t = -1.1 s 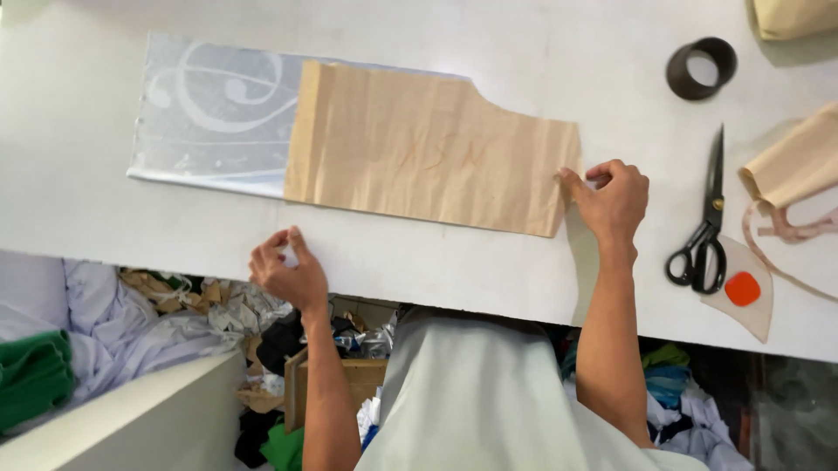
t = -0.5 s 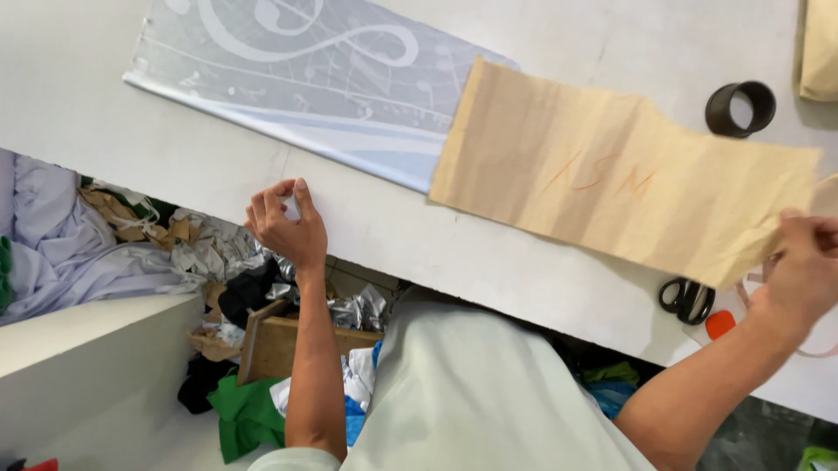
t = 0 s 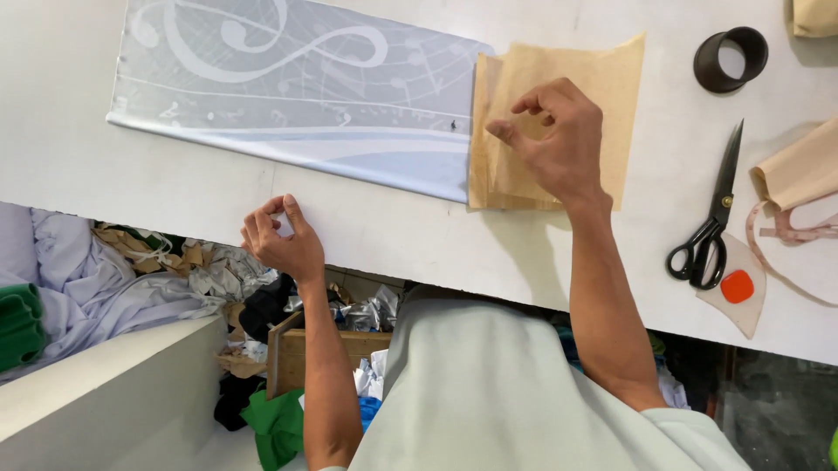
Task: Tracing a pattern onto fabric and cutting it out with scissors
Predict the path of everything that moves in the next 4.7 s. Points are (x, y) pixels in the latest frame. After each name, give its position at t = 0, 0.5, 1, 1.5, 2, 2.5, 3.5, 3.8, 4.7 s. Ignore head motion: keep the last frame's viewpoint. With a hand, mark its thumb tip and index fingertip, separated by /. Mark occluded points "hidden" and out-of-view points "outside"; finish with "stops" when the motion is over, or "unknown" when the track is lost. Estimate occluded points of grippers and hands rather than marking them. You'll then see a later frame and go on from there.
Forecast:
brown paper pattern: (557, 124) (538, 134) (601, 132) (837, 162) (790, 139) stops
pale blue music-print fabric piece: (308, 98) (308, 98) (308, 98) (308, 98) (308, 98) (402, 99) (398, 187) (401, 192) (323, 167)
left hand: (286, 197)/(287, 205) (291, 195)/(289, 203) (286, 206)/(284, 205) (297, 209)/(291, 204) (153, 161)/(163, 127) (152, 138)/(144, 125) (116, 117)/(114, 103) (152, 195)/(143, 180) (371, 213)/(388, 169)
right hand: (487, 122)/(516, 116) (621, 143)/(642, 134) (716, 135)/(722, 129) outside (523, 229)/(529, 205) (501, 219)/(507, 209) (533, 201)/(544, 190) (502, 244)/(507, 234) (433, 220)/(457, 196)

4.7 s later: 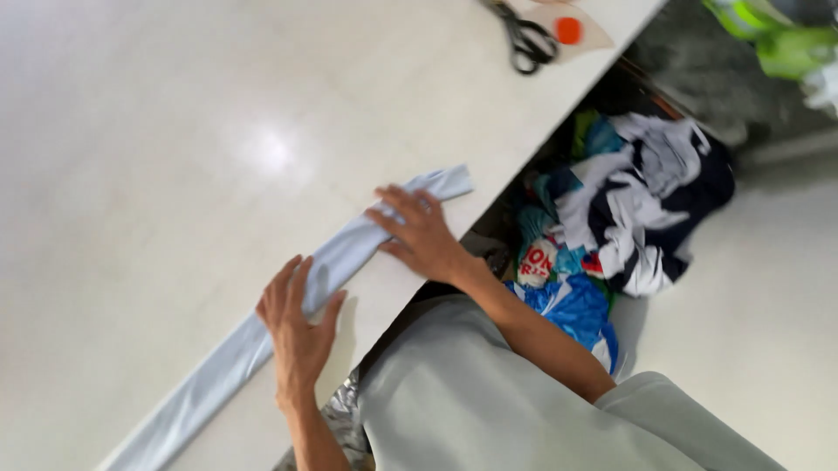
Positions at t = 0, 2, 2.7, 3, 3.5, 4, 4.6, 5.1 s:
pale blue music-print fabric piece: (281, 314) outside outside outside outside outside outside outside
left hand: (341, 294)/(310, 259) outside outside outside outside outside (523, 117)/(522, 108) (491, 120)/(497, 115)
right hand: (378, 243)/(368, 212) outside outside outside outside outside outside outside

